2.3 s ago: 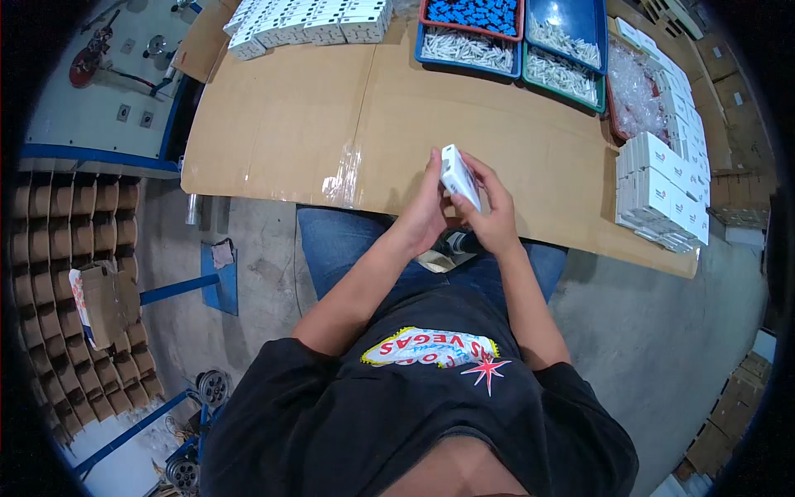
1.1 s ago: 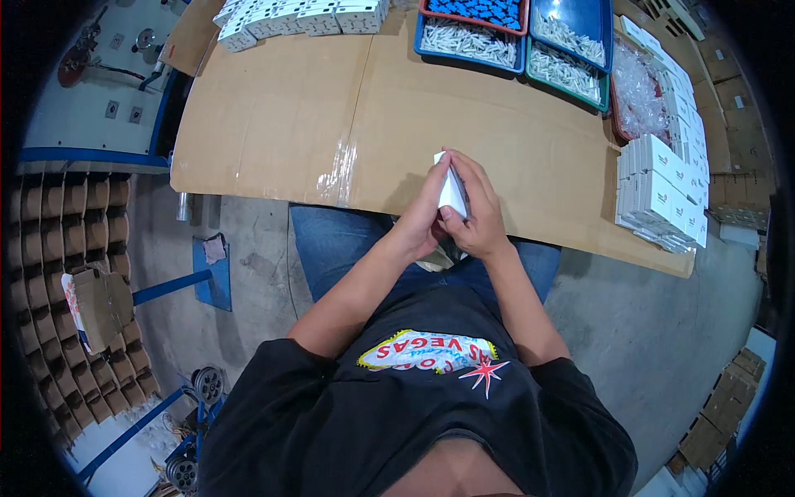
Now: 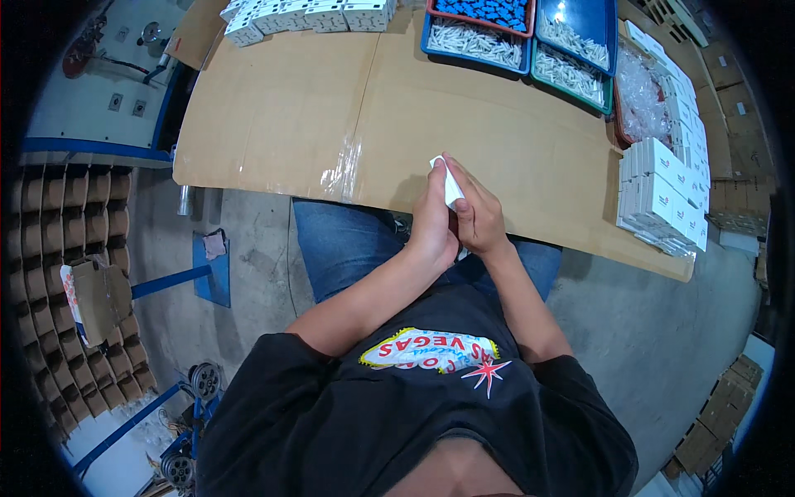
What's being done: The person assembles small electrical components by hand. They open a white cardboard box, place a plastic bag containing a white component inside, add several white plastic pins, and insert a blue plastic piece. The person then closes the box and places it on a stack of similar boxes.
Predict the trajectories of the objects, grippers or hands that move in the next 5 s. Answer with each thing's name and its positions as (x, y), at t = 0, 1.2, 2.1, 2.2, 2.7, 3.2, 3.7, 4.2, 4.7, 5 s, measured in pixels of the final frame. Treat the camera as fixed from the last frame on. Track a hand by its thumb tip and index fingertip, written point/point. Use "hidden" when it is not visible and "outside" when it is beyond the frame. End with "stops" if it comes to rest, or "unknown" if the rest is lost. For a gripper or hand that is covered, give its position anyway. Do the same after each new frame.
small white cardboard box: (448, 183) (449, 175) (448, 168) (448, 169) (448, 165) (456, 179) (452, 176) (445, 190) (436, 197) (415, 163)
left hand: (435, 161)/(456, 168) (451, 164)/(442, 141) (453, 182)/(431, 142) (456, 183)/(432, 143) (454, 179)/(431, 135) (469, 216)/(443, 139) (468, 197)/(451, 142) (441, 219)/(442, 151) (430, 234)/(428, 150) (356, 154)/(405, 117)
right hand: (459, 197)/(451, 160) (446, 192)/(457, 148) (466, 192)/(459, 156) (466, 193)/(458, 158) (465, 191)/(457, 153) (460, 175)/(447, 162) (461, 177)/(444, 165) (461, 189)/(431, 181) (456, 196)/(443, 161) (441, 200)/(441, 163)

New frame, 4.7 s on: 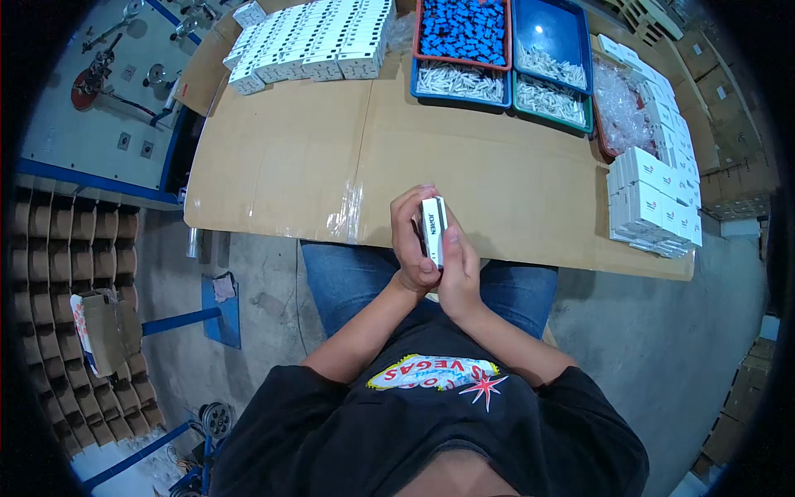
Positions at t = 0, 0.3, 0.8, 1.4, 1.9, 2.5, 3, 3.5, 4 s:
small white cardboard box: (432, 231) (411, 202) (426, 211) (441, 210) (446, 205) (449, 207) (450, 197) (462, 218) (439, 210)
left hand: (428, 265)/(422, 189) (358, 197)/(399, 160) (376, 183)/(436, 183) (389, 178)/(443, 177) (413, 187)/(449, 184) (460, 211)/(426, 174) (472, 233)/(431, 165) (428, 192)/(463, 201) (422, 198)/(450, 194)
right hand: (450, 229)/(437, 198) (437, 234)/(435, 200) (431, 248)/(442, 203) (449, 238)/(452, 198) (462, 230)/(468, 201) (457, 227)/(464, 192) (480, 230)/(460, 187) (465, 218)/(467, 185) (432, 234)/(446, 191)

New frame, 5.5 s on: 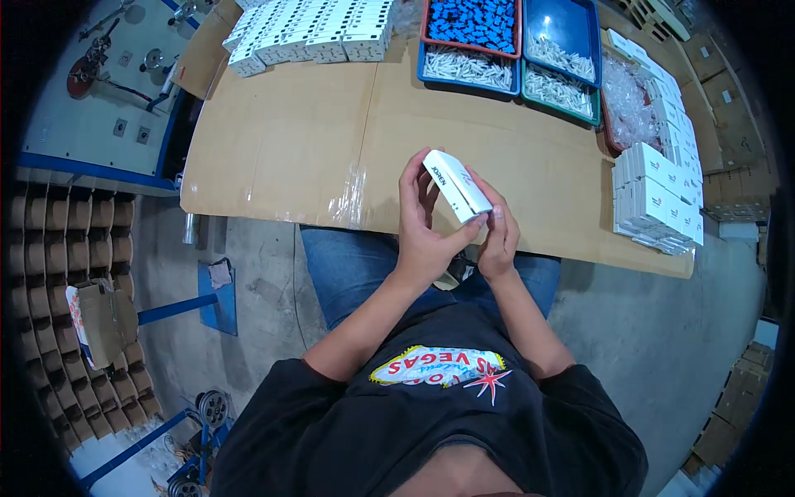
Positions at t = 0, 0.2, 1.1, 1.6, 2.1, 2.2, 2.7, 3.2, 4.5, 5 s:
small white cardboard box: (457, 186) (453, 188) (452, 198) (460, 192) (441, 192) (440, 191) (444, 194) (438, 198) stops
left hand: (479, 218)/(425, 150) (460, 201)/(423, 152) (448, 189)/(465, 194) (454, 189)/(456, 179) (431, 178)/(453, 183) (433, 177)/(453, 182) (438, 181)/(457, 193) (429, 190)/(447, 193) (442, 191)/(431, 168) (442, 194)/(436, 173)
right hand: (500, 205)/(473, 177) (486, 214)/(472, 180) (470, 219)/(465, 179) (473, 212)/(466, 177) (455, 222)/(455, 189) (453, 221)/(456, 188) (462, 214)/(458, 184) (459, 213)/(454, 186) (463, 214)/(454, 188) (451, 217)/(447, 199)

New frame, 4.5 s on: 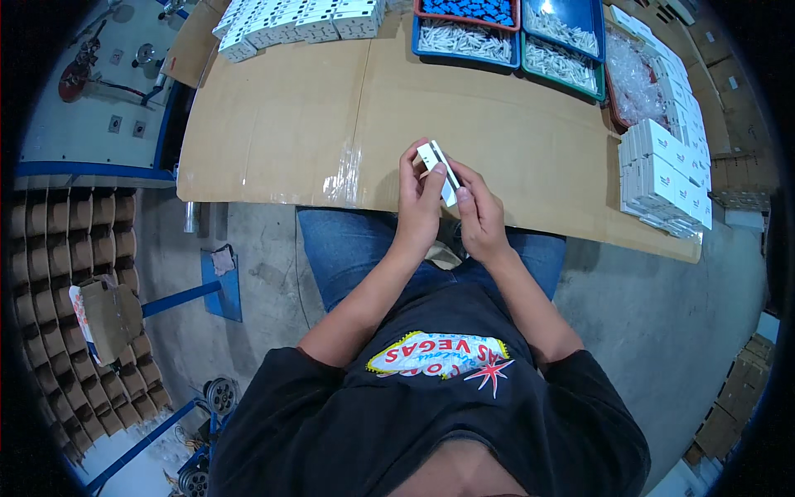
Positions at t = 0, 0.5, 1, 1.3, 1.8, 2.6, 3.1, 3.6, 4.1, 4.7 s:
small white cardboard box: (440, 171) (435, 174) (448, 190) (445, 190) (436, 188) (446, 189) stops
left hand: (438, 166)/(427, 143) (439, 169)/(433, 148) (442, 168)/(447, 157) (436, 163)/(446, 149) (416, 156)/(444, 159) (421, 155)/(461, 166) (415, 155)/(454, 165) (423, 155)/(452, 167) (430, 159)/(458, 174) (432, 159)/(460, 174)
right hand: (461, 189)/(451, 162) (449, 192)/(444, 174) (456, 180)/(452, 155) (454, 178)/(446, 156) (444, 195)/(446, 170) (442, 210)/(453, 170) (435, 217)/(440, 177) (435, 224)/(441, 168) (440, 221)/(449, 160) (441, 224)/(449, 159)

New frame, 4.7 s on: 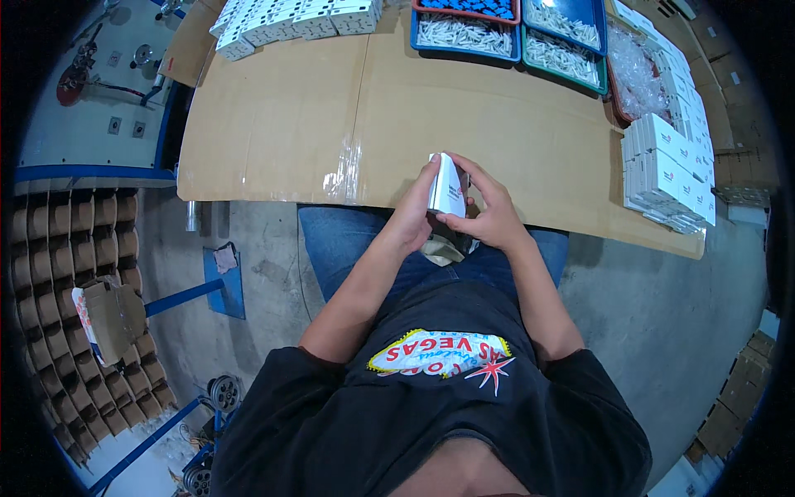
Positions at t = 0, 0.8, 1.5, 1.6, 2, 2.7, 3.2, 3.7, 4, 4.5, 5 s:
small white cardboard box: (446, 186) (441, 189) (442, 187) (442, 187) (445, 185) (448, 188) (443, 190) (441, 190) (442, 187) (447, 203) (454, 206)
left hand: (433, 155)/(462, 169) (445, 172)/(455, 177) (435, 156)/(457, 165) (434, 155)/(457, 166) (431, 152)/(458, 164) (433, 155)/(464, 168) (439, 165)/(460, 174) (446, 185)/(455, 175) (450, 182)/(453, 170) (459, 202)/(464, 198) (462, 222)/(466, 209)
right hand: (443, 220)/(450, 155) (440, 226)/(445, 159) (439, 222)/(447, 155) (441, 222)/(448, 155) (443, 220)/(448, 154) (444, 225)/(451, 154) (442, 227)/(445, 160) (438, 230)/(443, 161) (444, 221)/(449, 156) (458, 205)/(450, 175) (457, 212)/(449, 193)

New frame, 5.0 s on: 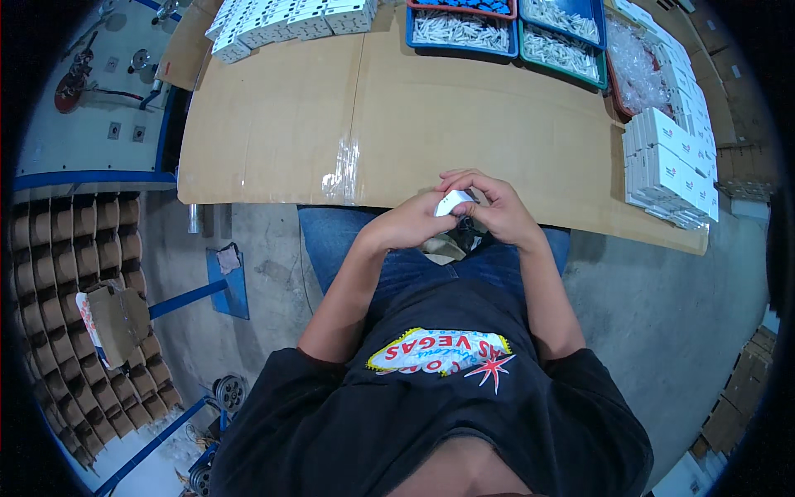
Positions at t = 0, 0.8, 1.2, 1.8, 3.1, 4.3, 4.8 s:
small white cardboard box: (452, 205) (446, 202) (446, 195) (453, 177) (445, 169) (435, 166) (434, 166)
left hand: (460, 221)/(465, 208) (449, 213)/(451, 203) (449, 195)/(453, 188) (432, 150)/(460, 152) (449, 157)/(435, 136) (421, 144)/(450, 151) (413, 145)/(450, 146)
right hand: (455, 211)/(447, 192) (459, 206)/(456, 191) (458, 196)/(459, 163) (445, 198)/(451, 153) (459, 181)/(450, 149) (439, 195)/(443, 154) (436, 194)/(442, 146)

